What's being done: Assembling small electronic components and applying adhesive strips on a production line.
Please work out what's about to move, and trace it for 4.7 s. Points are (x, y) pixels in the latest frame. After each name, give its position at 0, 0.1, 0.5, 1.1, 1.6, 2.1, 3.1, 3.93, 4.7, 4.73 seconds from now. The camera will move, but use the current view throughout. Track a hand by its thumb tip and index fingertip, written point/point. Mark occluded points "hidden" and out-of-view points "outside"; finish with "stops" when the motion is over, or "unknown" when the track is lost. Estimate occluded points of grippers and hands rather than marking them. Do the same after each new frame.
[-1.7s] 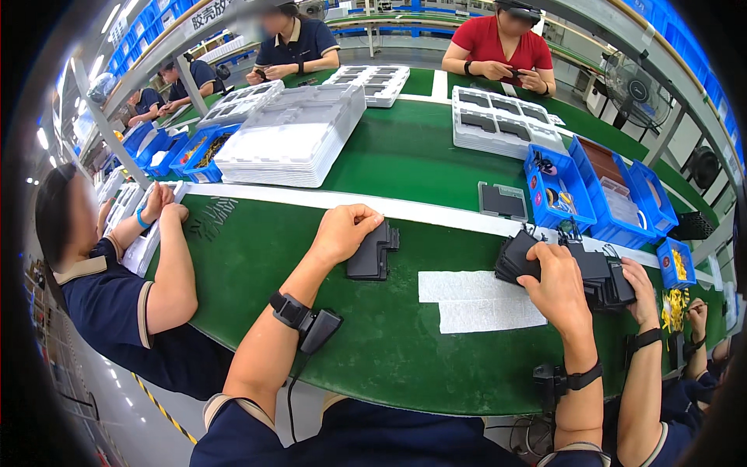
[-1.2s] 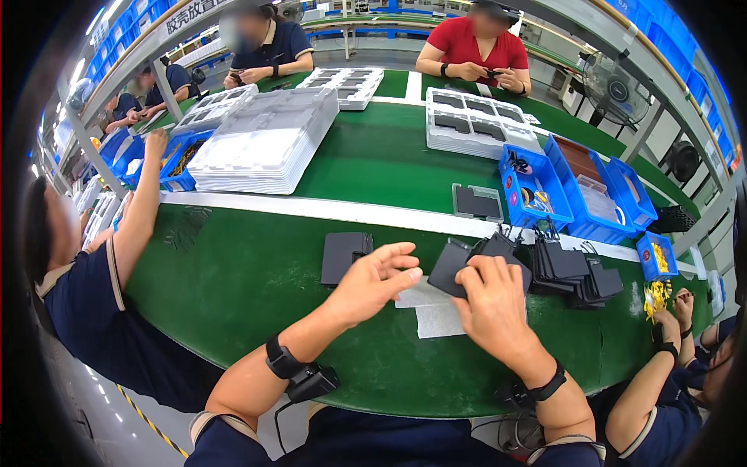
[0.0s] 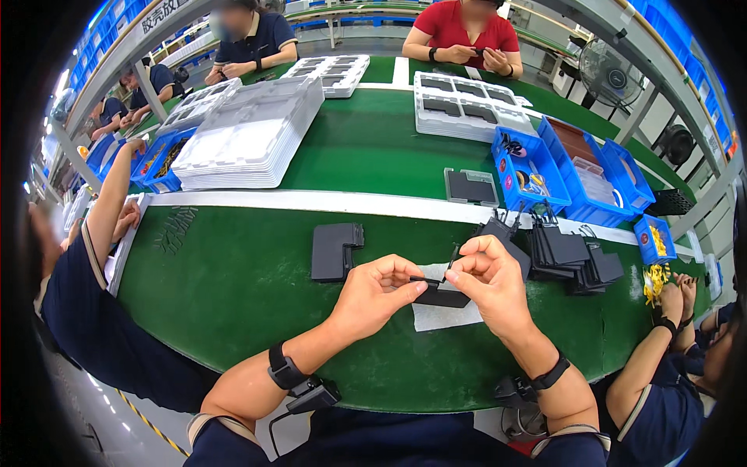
black L-shaped battery pack: (439, 292) (437, 291) (434, 293) (424, 290) (430, 296) (430, 293) (420, 287) (416, 284) stops
left hand: (422, 286)/(421, 279) (423, 285)/(420, 279) (421, 286)/(421, 278) (407, 268)/(418, 266) (418, 281)/(422, 282) (419, 282)/(420, 279) (416, 277)/(415, 276) (418, 285)/(415, 279) stops
right hand: (451, 271)/(461, 252) (448, 272)/(459, 251) (443, 279)/(454, 253) (447, 282)/(440, 273) (441, 285)/(441, 282) (434, 287)/(441, 281) (429, 293)/(429, 273) (438, 284)/(440, 267) (440, 283)/(443, 281) (440, 283)/(444, 281)

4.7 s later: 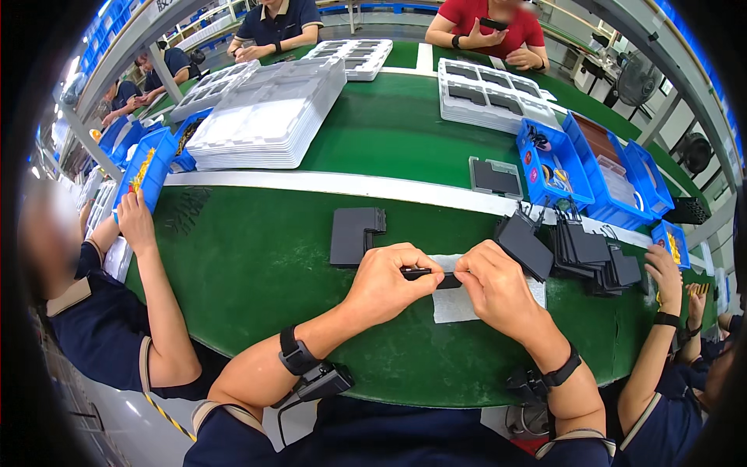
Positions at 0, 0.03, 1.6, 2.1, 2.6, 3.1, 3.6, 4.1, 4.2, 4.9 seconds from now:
black L-shaped battery pack: (434, 278) (435, 279) hidden (313, 233) stops
stack of black battery packs: (524, 245) (524, 245) (524, 245) (521, 246) (517, 246) (466, 236) (465, 234) (468, 234) (467, 237) (476, 232)
white wiping cloth: (460, 299) (460, 299) (460, 299) (499, 294) (484, 297) (472, 289) (474, 298) stops
left hand: (438, 277)/(435, 272) (438, 278)/(435, 272) (402, 225)/(380, 179) (510, 227)/(492, 189) (500, 233)/(478, 190) (442, 231)/(417, 193) (449, 267)/(430, 210) (437, 277)/(423, 213) unknown
right hand: (461, 274)/(465, 273) (462, 274)/(466, 273) (455, 297)/(466, 288) (527, 309)/(539, 317) (517, 292)/(519, 294) (492, 273)/(508, 265) (465, 264)/(478, 229) (464, 274)/(475, 224) (466, 274)/(477, 223) (477, 258)/(486, 228)

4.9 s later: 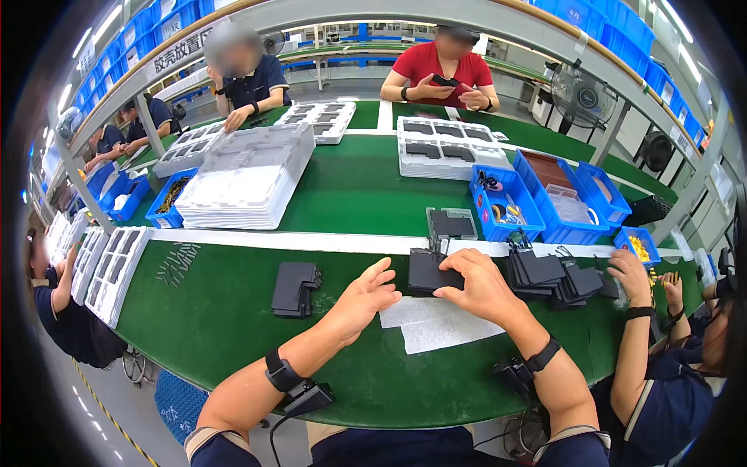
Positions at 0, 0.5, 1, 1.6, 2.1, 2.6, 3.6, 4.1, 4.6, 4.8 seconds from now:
black L-shaped battery pack: hidden (405, 298) (419, 321) (421, 323) (413, 319) (411, 320) (411, 322) (409, 321) (405, 320) (400, 312)
left hand: (398, 295)/(387, 260) (398, 294)/(397, 280) (407, 322)/(407, 308) (407, 318)/(406, 312) (397, 313)/(398, 307) (396, 302)/(404, 302) (405, 314)/(406, 308) (406, 314)/(405, 313) (401, 313)/(401, 311) (393, 305)/(387, 300)
right hand: (440, 296)/(445, 268) (422, 324)/(428, 304) (430, 300)/(437, 287) (430, 310)/(436, 289) (421, 316)/(421, 301) (432, 309)/(423, 306) (419, 312)/(424, 308) (419, 313)/(419, 307) (414, 320)/(410, 304) (417, 320)/(416, 299)

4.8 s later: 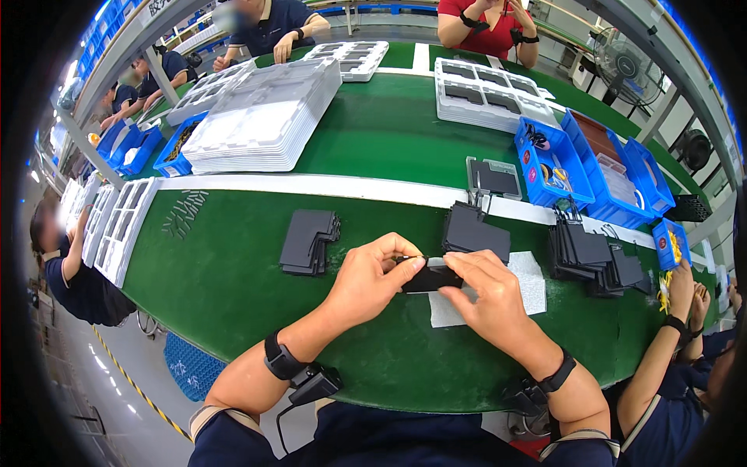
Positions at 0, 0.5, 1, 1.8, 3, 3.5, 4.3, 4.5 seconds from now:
black L-shaped battery pack: (430, 277) (424, 282) (429, 282) (303, 224) (308, 240) stops
black L-shaped battery pack: (475, 231) (475, 231) (475, 231) (472, 231) (433, 262) (448, 283) (441, 287) (439, 287)
left hand: (422, 267)/(416, 260) (437, 289)/(436, 276) (432, 282)/(428, 278) (319, 179)/(322, 192) (423, 253)/(419, 233) (432, 285)/(430, 277) (423, 278)/(427, 269) (420, 267)/(428, 264)
right hand: (448, 287)/(450, 264) (447, 288)/(448, 273) (459, 282)/(461, 277) (483, 261)/(492, 239) (452, 291)/(456, 272) (465, 266)/(474, 250) (457, 280)/(454, 272) (466, 278)/(456, 274)

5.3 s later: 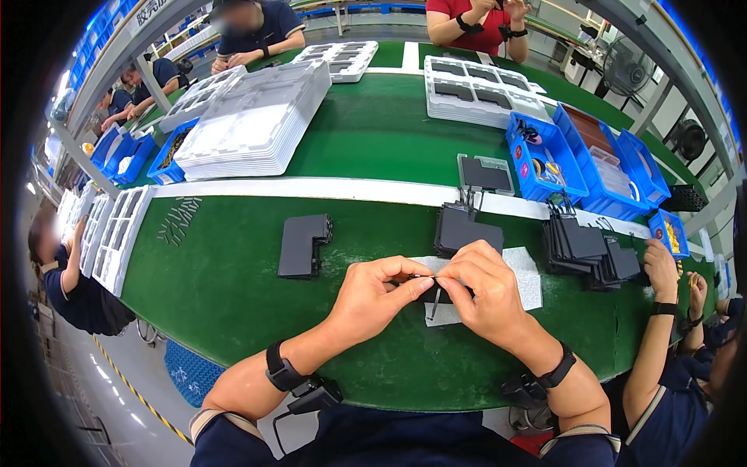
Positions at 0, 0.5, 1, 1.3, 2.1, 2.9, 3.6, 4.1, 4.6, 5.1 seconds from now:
black L-shaped battery pack: (434, 290) (434, 290) (425, 288) (421, 278) (418, 278) (419, 278) (417, 279) (304, 226) (300, 243) (300, 243)
black L-shaped battery pack: (467, 228) (467, 228) (467, 228) (467, 228) (467, 228) (467, 228) (467, 228) (467, 228) (467, 228) (445, 243)
left hand: (426, 281)/(426, 276) (427, 285)/(427, 281) (423, 284)/(421, 279) (415, 272)/(410, 265) (418, 277)/(415, 272) (419, 279)/(415, 273) (418, 278)/(413, 271) (318, 181)/(324, 193) (337, 204)/(332, 194) (435, 266)/(434, 247)
right hand: (442, 281)/(448, 277) (445, 285)/(446, 277) (440, 290)/(437, 273) (444, 286)/(444, 265) (448, 279)/(452, 265) (446, 279)/(450, 272) (447, 276)/(451, 272) (470, 258)/(477, 234) (475, 259)/(479, 228) (478, 260)/(486, 229)

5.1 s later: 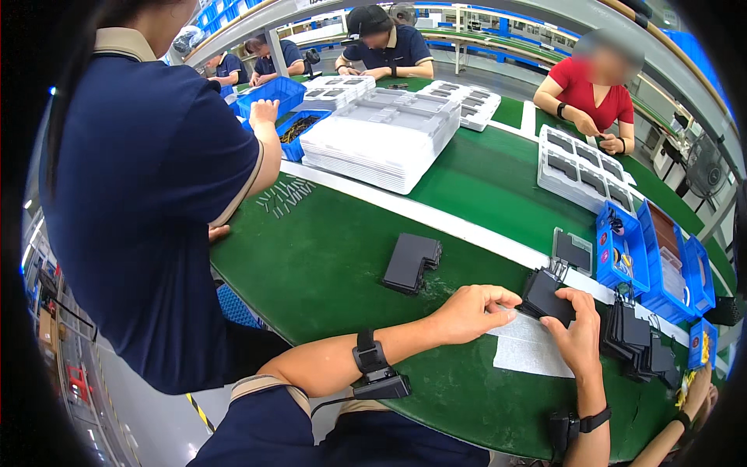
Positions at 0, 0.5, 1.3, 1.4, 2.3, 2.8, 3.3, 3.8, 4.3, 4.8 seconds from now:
black L-shaped battery pack: (546, 295) (535, 300) (531, 327) (531, 327) (522, 328) (521, 329) (524, 331) (518, 329) (512, 323) (509, 319)
left hand: (514, 316)/(516, 301) (514, 302)/(513, 281) (514, 325)/(516, 317) (513, 324)/(514, 317) (512, 314)/(515, 312) (510, 321)/(512, 319) (511, 320)/(511, 318) (512, 321)/(512, 319) (507, 318)/(510, 305) (501, 324)/(503, 315)
right hand: (546, 323)/(562, 298) (533, 332)/(547, 316) (546, 316)/(558, 302) (545, 317)/(558, 302) (531, 327)/(531, 320) (530, 325)/(535, 323) (527, 327)/(534, 324) (522, 327)/(527, 318) (516, 333)/(522, 310) (526, 325)/(530, 317)

